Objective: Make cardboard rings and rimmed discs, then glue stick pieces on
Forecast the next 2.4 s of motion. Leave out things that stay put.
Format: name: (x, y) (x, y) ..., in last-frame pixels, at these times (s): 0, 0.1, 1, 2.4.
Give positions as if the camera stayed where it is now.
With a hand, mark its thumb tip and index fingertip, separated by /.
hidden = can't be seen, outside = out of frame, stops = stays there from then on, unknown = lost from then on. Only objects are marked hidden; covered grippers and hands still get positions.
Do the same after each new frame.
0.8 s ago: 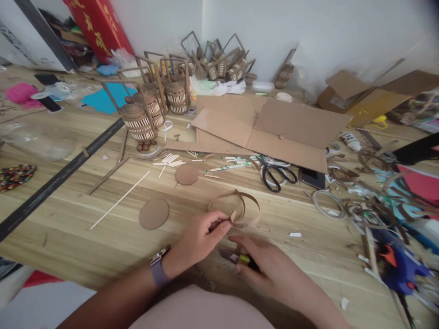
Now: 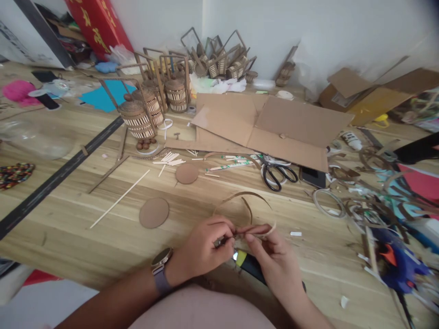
long corrugated cardboard strip: (237, 195) (237, 193) (250, 192) hidden
thin curled brown paper strip: (268, 228) (268, 229) (273, 224) (230, 137)
left hand: (231, 240)/(232, 250) (231, 240)/(232, 249) (233, 230)/(234, 239) (234, 227)/(232, 242)
right hand: (245, 233)/(243, 236) (246, 233)/(243, 236) (262, 227)/(264, 232) (234, 214)/(242, 227)

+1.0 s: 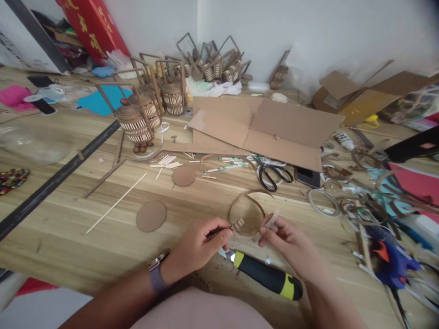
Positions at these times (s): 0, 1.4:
thin curled brown paper strip: (269, 224) (225, 140)
right hand: (258, 227)/(260, 232) (230, 215)/(239, 228)

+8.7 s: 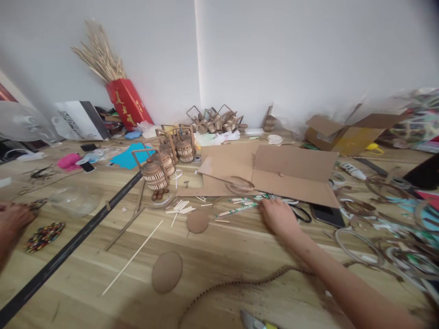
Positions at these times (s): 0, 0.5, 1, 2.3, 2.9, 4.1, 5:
short corrugated cardboard strip: (250, 197) (255, 218) (247, 245) (267, 273) (266, 272) (247, 253) (251, 255)
small cardboard disc: (198, 220) (202, 219) (205, 216) (267, 274) (265, 271) (248, 269) (251, 265)
right hand: (265, 206)/(264, 206) (293, 241)/(293, 245) (283, 258)/(273, 254) (282, 286)/(279, 281) (275, 277)/(269, 273) (263, 270)/(266, 276) (264, 268)/(267, 276)

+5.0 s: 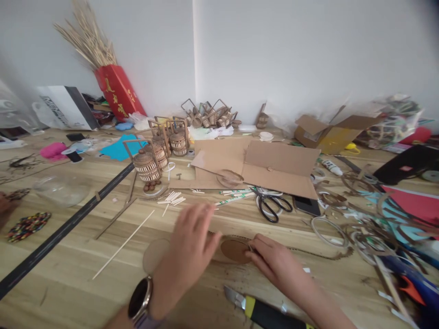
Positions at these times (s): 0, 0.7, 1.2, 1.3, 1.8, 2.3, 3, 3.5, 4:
long corrugated cardboard strip: (285, 248) (261, 236) (259, 237) (257, 236) (262, 237) stops
short corrugated cardboard strip: (235, 237) (229, 214) (223, 219) stops
small cardboard disc: (236, 249) (239, 262) (238, 252) (242, 258) (238, 260) (237, 261) (238, 261) (240, 262) (239, 258)
thin white tape roll: (329, 232) (329, 232) (329, 232) (329, 232) (329, 232) (329, 232) (329, 232) (333, 233) (272, 241)
left hand: (216, 229)/(218, 208) (226, 254)/(229, 260) (228, 252)/(234, 254) (228, 257)/(237, 261) (219, 263)/(232, 266) (218, 264)/(231, 267) (222, 264)/(231, 266) (217, 265)/(233, 268) (229, 255)/(234, 249)
right hand: (247, 250)/(249, 257) (265, 233)/(263, 220) (264, 239)/(259, 241) (261, 241)/(257, 240) (316, 240)/(311, 240) (283, 225)/(282, 230) (337, 250)/(329, 250) (330, 240)/(329, 243) (279, 263)/(271, 265)

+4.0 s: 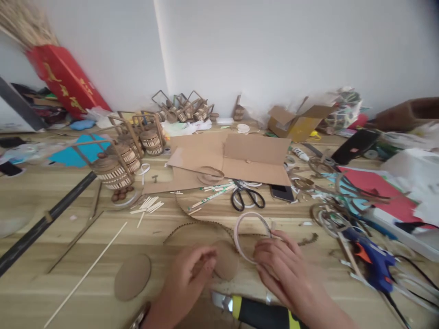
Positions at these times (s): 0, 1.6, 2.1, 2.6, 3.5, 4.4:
thin white tape roll: (253, 238) (212, 288) (219, 299) (222, 286) (227, 281) (195, 242)
left hand: (212, 260)/(217, 252) (191, 259)/(196, 280) (209, 269)/(208, 292) (194, 266)/(199, 296) (209, 279)/(211, 281) (184, 255)/(192, 254)

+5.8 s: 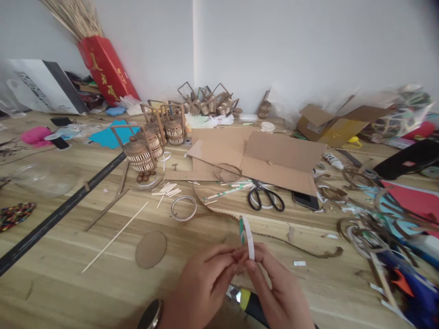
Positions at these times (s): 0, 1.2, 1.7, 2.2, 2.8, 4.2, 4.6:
short corrugated cardboard strip: (223, 215) (223, 215) (223, 215) (227, 200) (262, 256) (248, 251) (246, 251)
white tape roll with green core: (246, 240) (278, 271) (307, 307) (265, 323) outside (248, 279) (246, 280)
left hand: (235, 266)/(246, 262) (215, 261)/(224, 258) (210, 233)/(214, 227) (208, 205)/(210, 207) (238, 252)/(236, 259) (202, 257)/(213, 244) (204, 259)/(213, 255)
right hand: (245, 261)/(235, 265) (270, 267)/(263, 264) (281, 269)/(288, 288) (233, 282)/(232, 291) (272, 316)/outside (222, 253)/(232, 259) (222, 253)/(230, 260)

